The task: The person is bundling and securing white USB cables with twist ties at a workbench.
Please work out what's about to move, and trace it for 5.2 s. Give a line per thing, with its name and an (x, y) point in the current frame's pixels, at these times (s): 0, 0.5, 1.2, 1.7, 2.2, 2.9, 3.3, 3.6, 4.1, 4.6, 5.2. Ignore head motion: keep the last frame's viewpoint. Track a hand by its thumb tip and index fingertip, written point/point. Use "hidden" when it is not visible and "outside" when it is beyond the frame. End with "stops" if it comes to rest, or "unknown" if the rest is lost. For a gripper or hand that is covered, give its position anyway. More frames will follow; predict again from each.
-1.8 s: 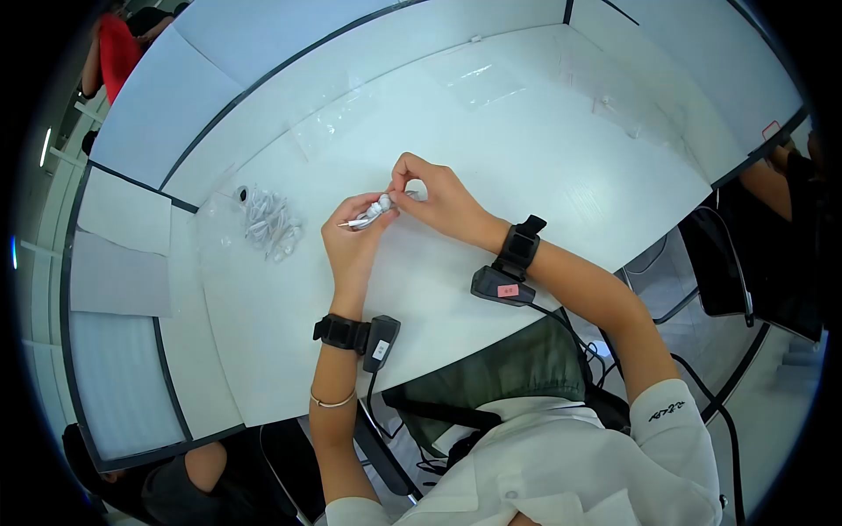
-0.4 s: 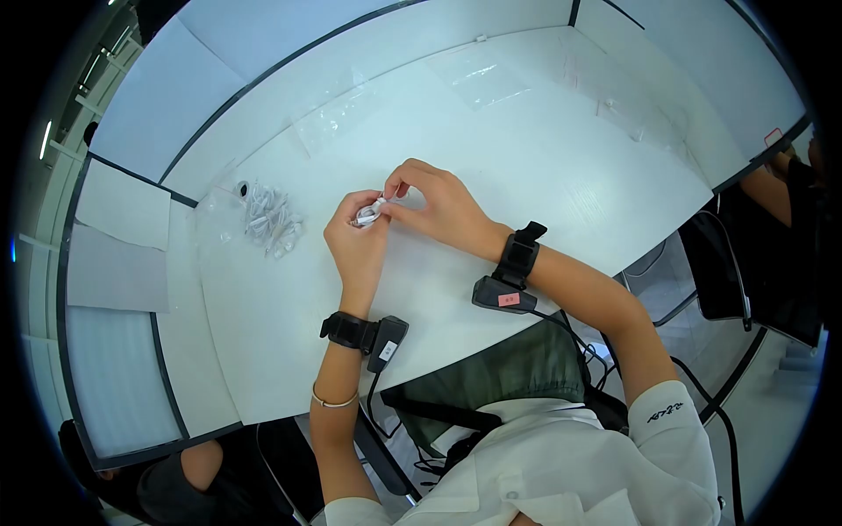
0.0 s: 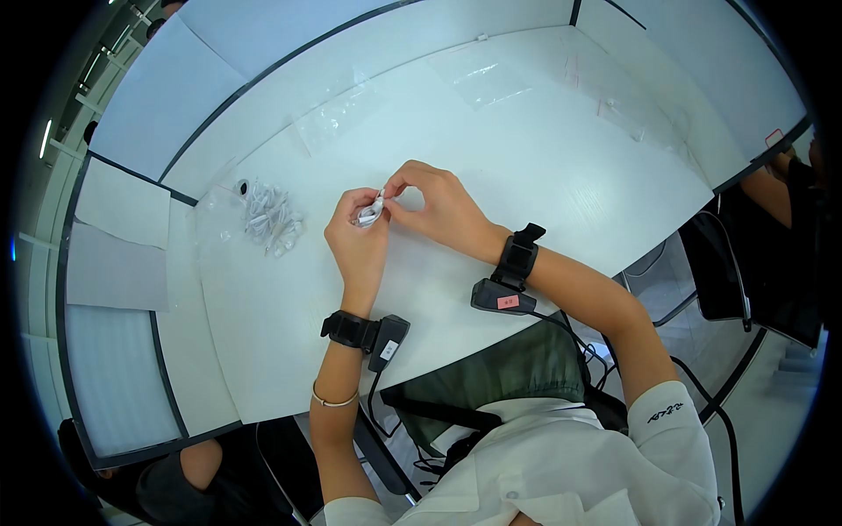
left hand: (385, 204)/(378, 196) (390, 199)/(383, 186) (367, 194)/(380, 188) (378, 197)/(380, 197) (373, 196)/(379, 189) (372, 194)/(385, 186) (372, 196)/(388, 190) (370, 195)/(385, 192) (366, 192)/(376, 188) (368, 193)/(381, 191) (373, 196)/(383, 201)

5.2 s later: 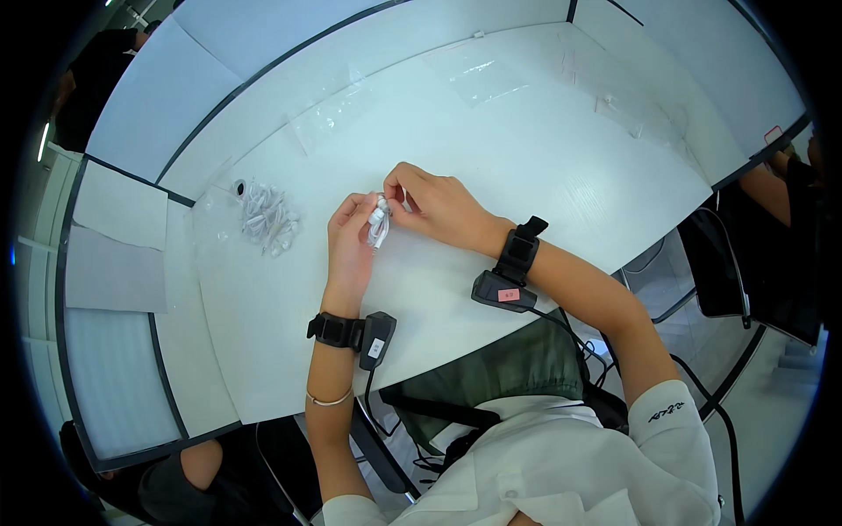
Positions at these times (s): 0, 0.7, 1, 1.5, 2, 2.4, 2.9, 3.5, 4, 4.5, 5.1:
left hand: (368, 196)/(377, 201) (377, 196)/(384, 194) (375, 195)/(383, 197) (374, 196)/(381, 196) (372, 203)/(381, 195) (379, 204)/(381, 193) (378, 201)/(382, 190) (377, 196)/(381, 190) (370, 195)/(369, 195) (370, 195)/(367, 193) (369, 199)/(364, 188)

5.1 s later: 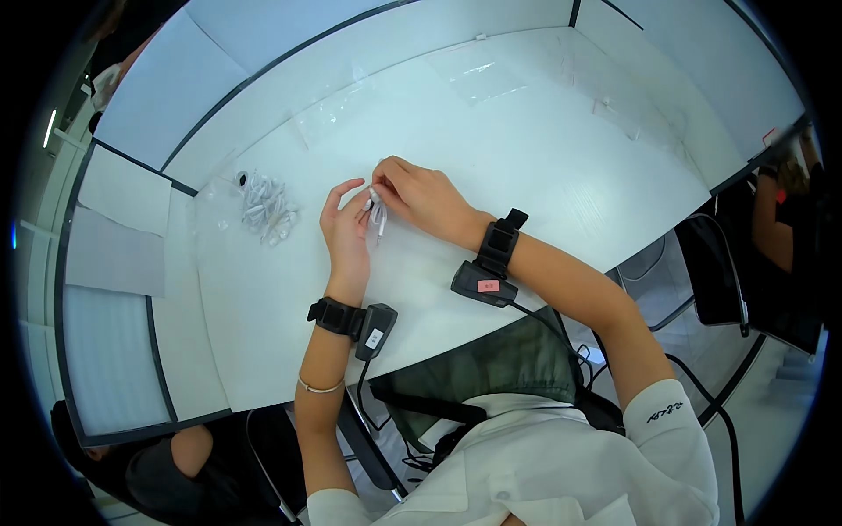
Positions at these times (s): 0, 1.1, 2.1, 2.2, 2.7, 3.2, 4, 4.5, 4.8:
coiled white earphone cable: (378, 204) (380, 194) (371, 177) (371, 179) (365, 175) (357, 176) (361, 175) (369, 179) (369, 180)
left hand: (365, 192)/(361, 182) (380, 196)/(362, 172) (364, 189)/(354, 165) (363, 189)/(353, 165) (364, 187)/(364, 176) stops

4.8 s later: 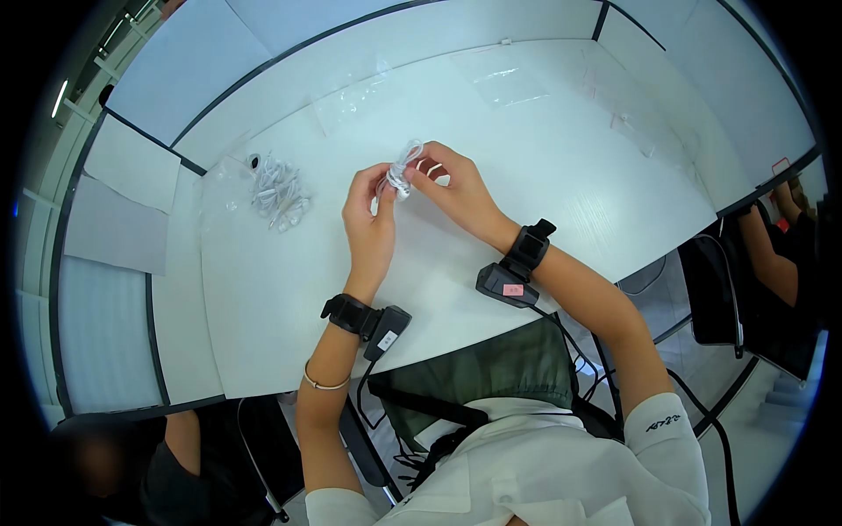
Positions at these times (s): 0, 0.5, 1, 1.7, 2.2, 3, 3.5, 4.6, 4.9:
left hand: (390, 185)/(389, 166) (384, 185)/(385, 170) (385, 182)/(386, 167) (387, 183)/(386, 171) (390, 185)/(381, 171) (388, 183)/(384, 174) (388, 184)/(382, 179) (389, 184)/(381, 186) (389, 185)/(378, 187)
right hand: (409, 173)/(409, 167) (402, 185)/(400, 177) (397, 192)/(401, 188) (403, 201)/(402, 205) (406, 192)/(401, 192) (406, 187)/(405, 180) (404, 188)/(409, 176) (408, 191)/(413, 182) (400, 194)/(410, 183)

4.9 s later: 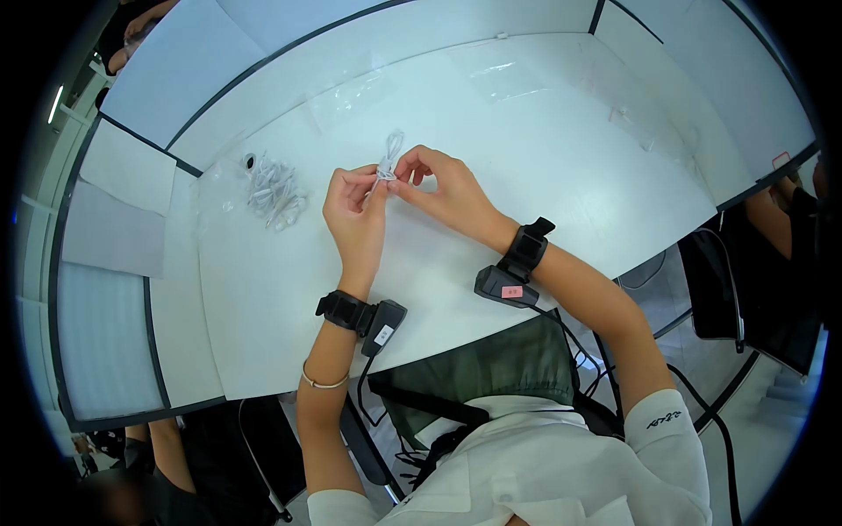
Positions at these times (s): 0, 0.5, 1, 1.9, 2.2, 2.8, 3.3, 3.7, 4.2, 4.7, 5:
left hand: (383, 180)/(372, 182) (382, 181)/(373, 180) (377, 180)/(366, 174) (384, 184)/(373, 170) (385, 183)/(377, 175) (393, 185)/(388, 170) stops
right hand: (395, 189)/(405, 177) (393, 188)/(397, 185) (397, 191)/(398, 193) (396, 184)/(395, 174) (398, 182)/(395, 177) (399, 178)/(398, 177) (405, 174)/(399, 170) (405, 177)/(398, 172) (404, 176)/(400, 175) (405, 175)/(395, 170) (406, 173)/(393, 170)

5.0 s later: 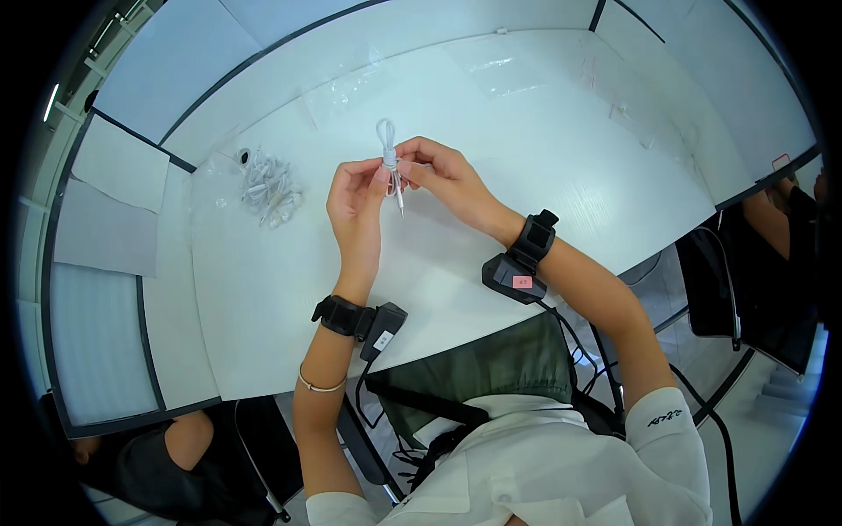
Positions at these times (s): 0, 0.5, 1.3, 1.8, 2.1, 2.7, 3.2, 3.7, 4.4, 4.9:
coiled white earphone cable: (391, 159) (388, 164) (387, 165) (390, 165) (382, 165) stops
right hand: (405, 166)/(391, 162) (406, 167)/(398, 163) (404, 168)/(401, 163) (407, 171)/(404, 165) (404, 171)/(399, 166) (398, 176)/(396, 172) (398, 177)/(403, 178) (396, 179)/(401, 190) (403, 179)/(405, 174) (403, 174)/(403, 168)

